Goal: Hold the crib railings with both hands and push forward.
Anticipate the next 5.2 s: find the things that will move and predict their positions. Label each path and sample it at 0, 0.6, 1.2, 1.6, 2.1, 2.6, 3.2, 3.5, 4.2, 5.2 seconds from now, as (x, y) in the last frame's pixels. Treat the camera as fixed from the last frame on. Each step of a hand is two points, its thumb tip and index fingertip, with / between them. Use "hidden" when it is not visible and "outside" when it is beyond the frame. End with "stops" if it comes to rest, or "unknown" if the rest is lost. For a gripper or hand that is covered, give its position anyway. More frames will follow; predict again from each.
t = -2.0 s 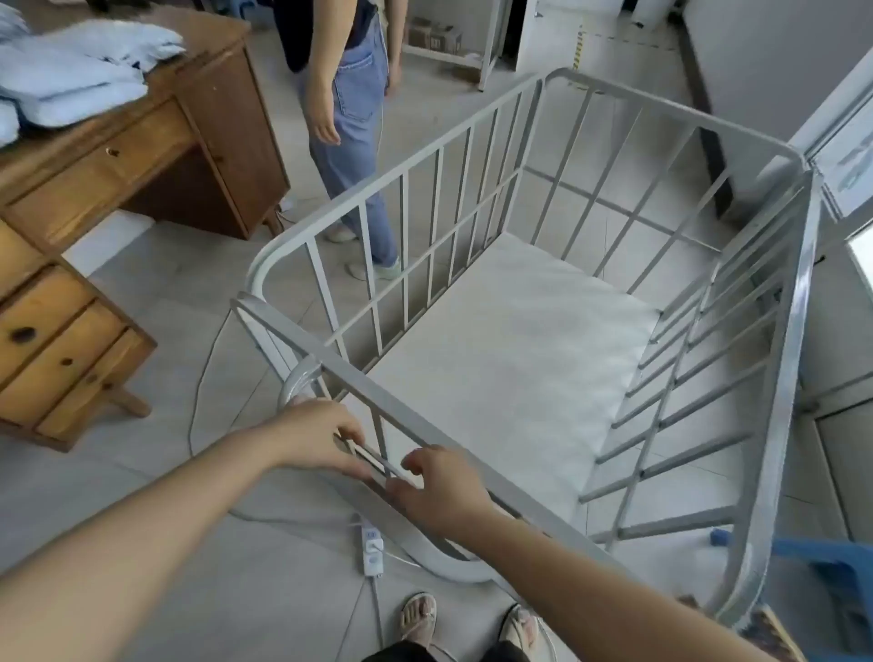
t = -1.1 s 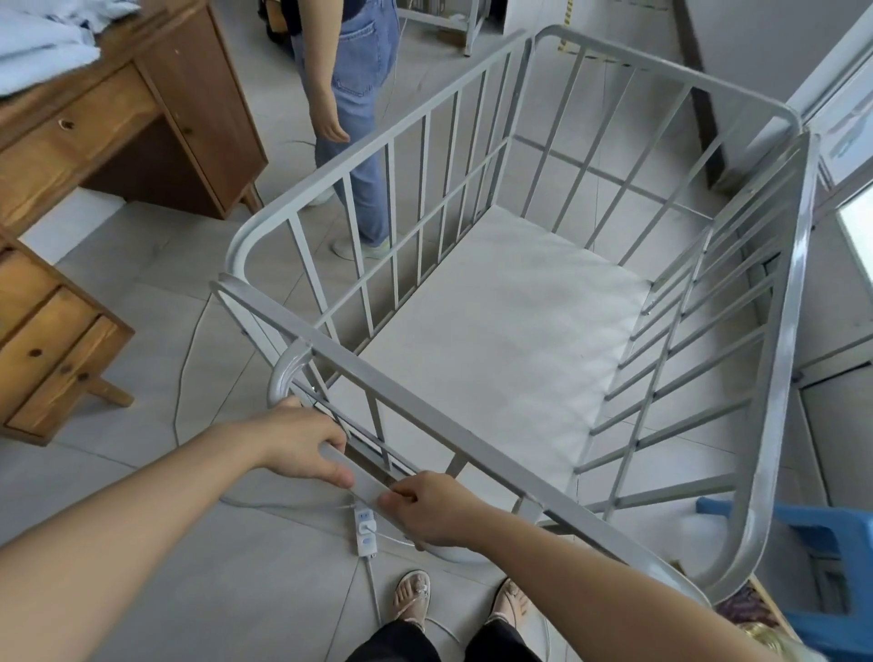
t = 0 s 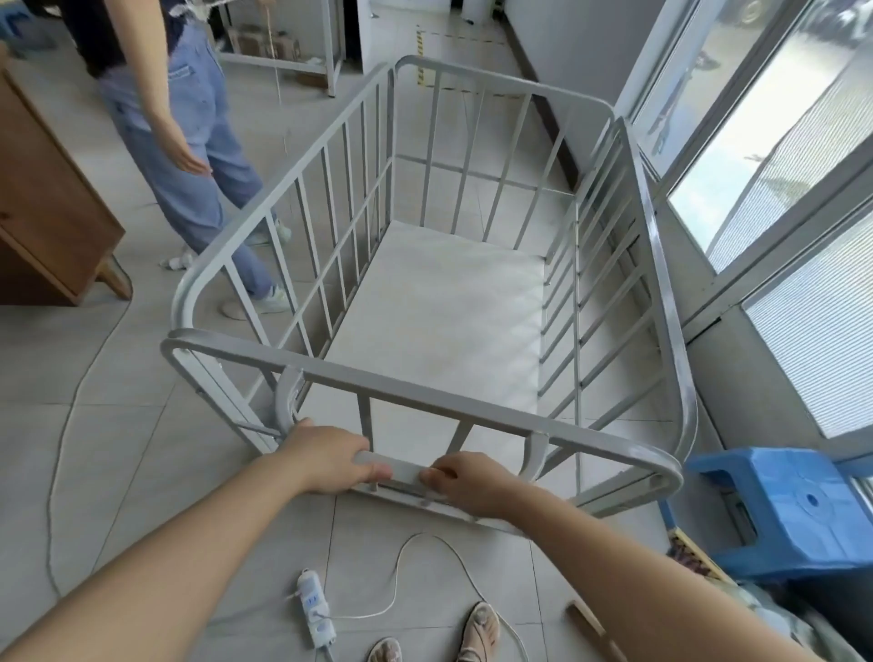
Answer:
grey metal cage cart (crib): (443, 303) (487, 257) (525, 224) (542, 198) (554, 146) (557, 115) (559, 91) (550, 76) (535, 46) (497, 10)
left hand: (394, 465)/(358, 463) (453, 412)/(410, 407) (496, 347)/(461, 350) (525, 305)/(493, 309) (537, 249)/(518, 248) (546, 206)/(524, 208) (551, 164)/(532, 166) (550, 143)/(532, 148) (537, 103)/(520, 109) (495, 57)/(482, 63)
right hand: (419, 469)/(443, 496) (480, 430)/(502, 424) (528, 362)/(542, 357) (553, 318)/(567, 315) (584, 243)/(583, 257) (593, 195)/(586, 216) (578, 168)/(588, 176) (575, 147)/(585, 155) (559, 103)/(566, 116) (516, 58)/(523, 70)

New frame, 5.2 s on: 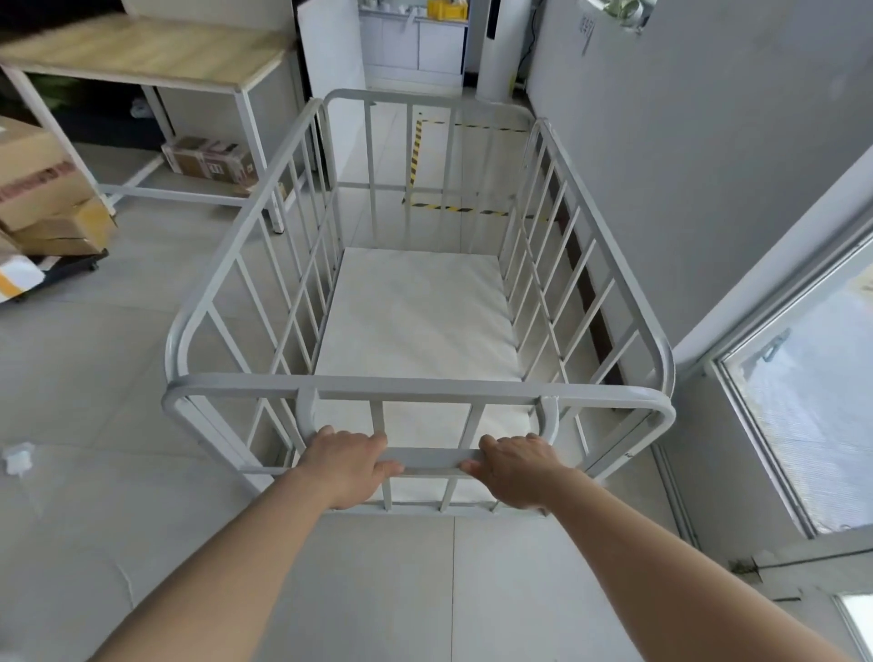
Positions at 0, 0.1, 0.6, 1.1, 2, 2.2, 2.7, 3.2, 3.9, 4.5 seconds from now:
grey metal cage cart (crib): (420, 308) (414, 292) (396, 221) (374, 171) (362, 119) (361, 110) (351, 90) (352, 74) (377, 57) (394, 47)
left hand: (401, 457)/(374, 448) (391, 430)/(366, 424) (349, 324)/(332, 325) (332, 257)/(319, 260) (302, 182)/(292, 184) (302, 170)/(293, 174) (307, 144)/(300, 148) (316, 123)/(309, 128) (339, 98)/(332, 98) (367, 84)/(361, 89)
right hand: (459, 457)/(487, 456) (446, 432)/(474, 433) (395, 326)/(422, 334) (371, 259)/(396, 271) (332, 182)/(354, 198) (330, 170)/(351, 186) (332, 146)/(352, 162) (338, 125)/(355, 140) (358, 100)/(373, 115) (385, 86)/(398, 100)

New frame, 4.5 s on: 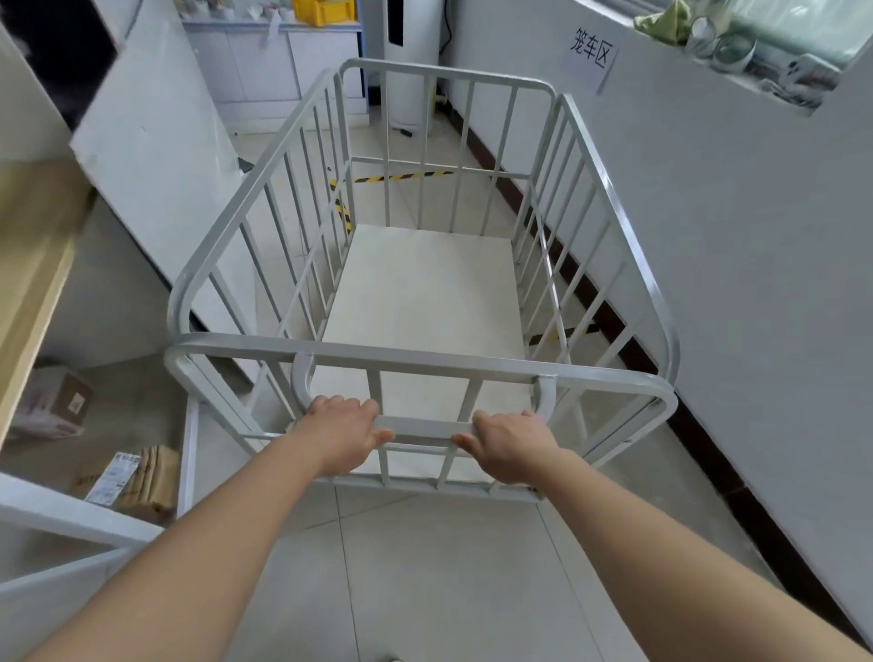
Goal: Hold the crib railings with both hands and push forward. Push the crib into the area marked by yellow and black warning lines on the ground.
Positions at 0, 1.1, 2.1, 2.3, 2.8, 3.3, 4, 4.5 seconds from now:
grey metal cage cart (crib): (427, 287) (468, 170) (492, 123) (498, 117) (506, 109) (506, 106) (453, 98) (425, 99)
left hand: (391, 426)/(366, 420) (458, 268)/(435, 272) (496, 197)/(475, 203) (503, 189)/(481, 196) (518, 175)/(497, 184) (526, 170)/(511, 174) (399, 139)/(400, 145) (373, 140)/(377, 141)
right hand: (451, 430)/(481, 432) (500, 268)/(519, 279) (528, 196)/(542, 208) (535, 187)/(547, 199) (548, 173)/(560, 181) (551, 171)/(550, 178) (424, 138)/(424, 140) (398, 148)/(412, 164)

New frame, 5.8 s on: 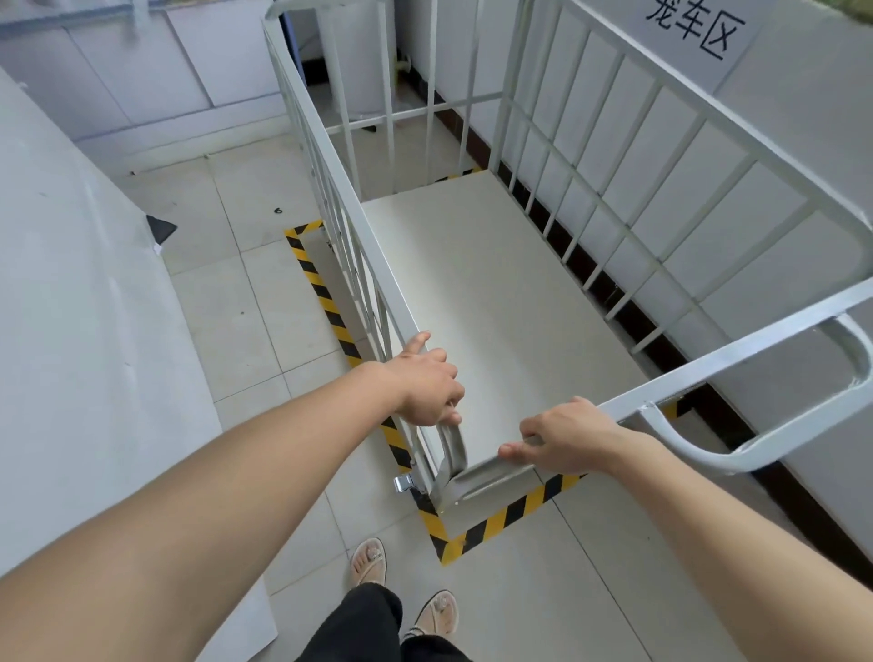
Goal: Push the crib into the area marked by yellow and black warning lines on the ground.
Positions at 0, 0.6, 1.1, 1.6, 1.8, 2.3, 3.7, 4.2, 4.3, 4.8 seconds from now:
grey metal cage cart (crib): (507, 293) (506, 288) (507, 288) (500, 292) (501, 288) (503, 292) (476, 268) (483, 269) (484, 269) (488, 264)
right hand: (493, 446)/(539, 453) (494, 449)/(538, 451) (511, 464)/(536, 464) (500, 456)/(534, 459) (509, 459)/(535, 457) (499, 465)/(547, 465) (507, 444)/(532, 447) stops

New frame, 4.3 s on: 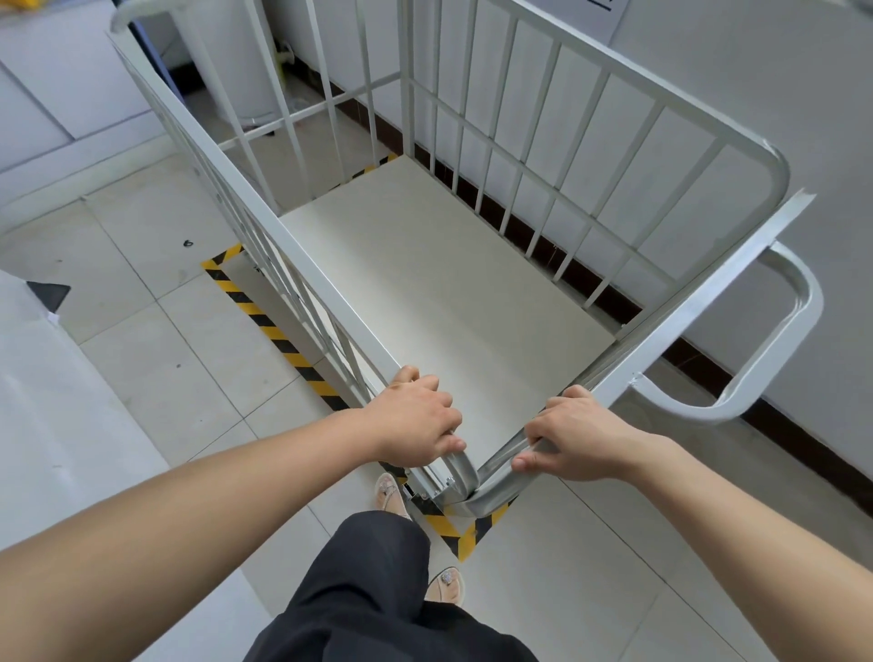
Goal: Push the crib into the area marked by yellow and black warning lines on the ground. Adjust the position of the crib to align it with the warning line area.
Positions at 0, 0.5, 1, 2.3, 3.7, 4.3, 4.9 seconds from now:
grey metal cage cart (crib): (442, 280) (445, 274) (450, 274) (576, 208) (649, 176) (648, 186) (654, 198)
left hand: (466, 434)/(441, 429) (466, 432)/(441, 428) (464, 435)/(434, 428) (713, 274)/(691, 294) (725, 256)/(711, 284) (694, 293)/(687, 314) (719, 278)/(702, 305)
right hand: (518, 466)/(538, 449) (521, 466)/(536, 451) (506, 457)/(542, 451) (737, 255)/(720, 266) (763, 224)/(780, 228) (744, 253)/(765, 254) (750, 253)/(734, 262)

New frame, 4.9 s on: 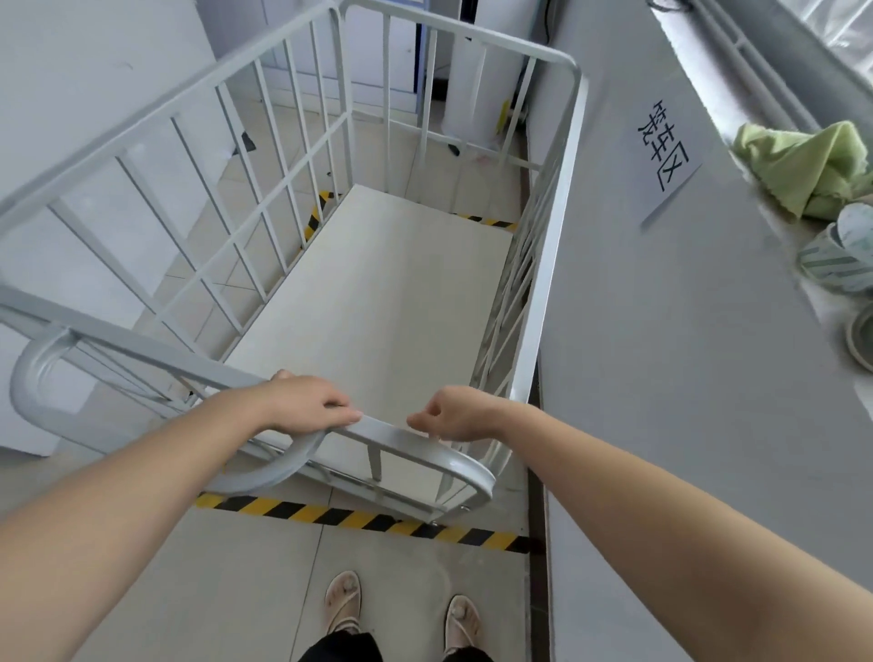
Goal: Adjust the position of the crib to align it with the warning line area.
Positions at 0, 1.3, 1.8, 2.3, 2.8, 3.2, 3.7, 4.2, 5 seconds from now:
grey metal cage cart (crib): (362, 287) (408, 301) (423, 297) (417, 307) (410, 295) (373, 287) (297, 265) (280, 261) (275, 272)
left hand: (360, 409)/(344, 426) (379, 419)/(351, 436) (378, 420)/(351, 434) (373, 419)/(353, 435) (377, 420)/(360, 435) (353, 412)/(348, 424) (164, 358)/(150, 355) (166, 355)/(160, 343) (169, 364)/(162, 347)
right hand: (406, 418)/(426, 433) (487, 441)/(495, 425) (487, 441)/(494, 426) (486, 439)/(491, 423) (485, 441)/(496, 425) (410, 413)/(424, 414) (238, 388)/(277, 405) (248, 384)/(283, 401) (252, 394)/(290, 410)

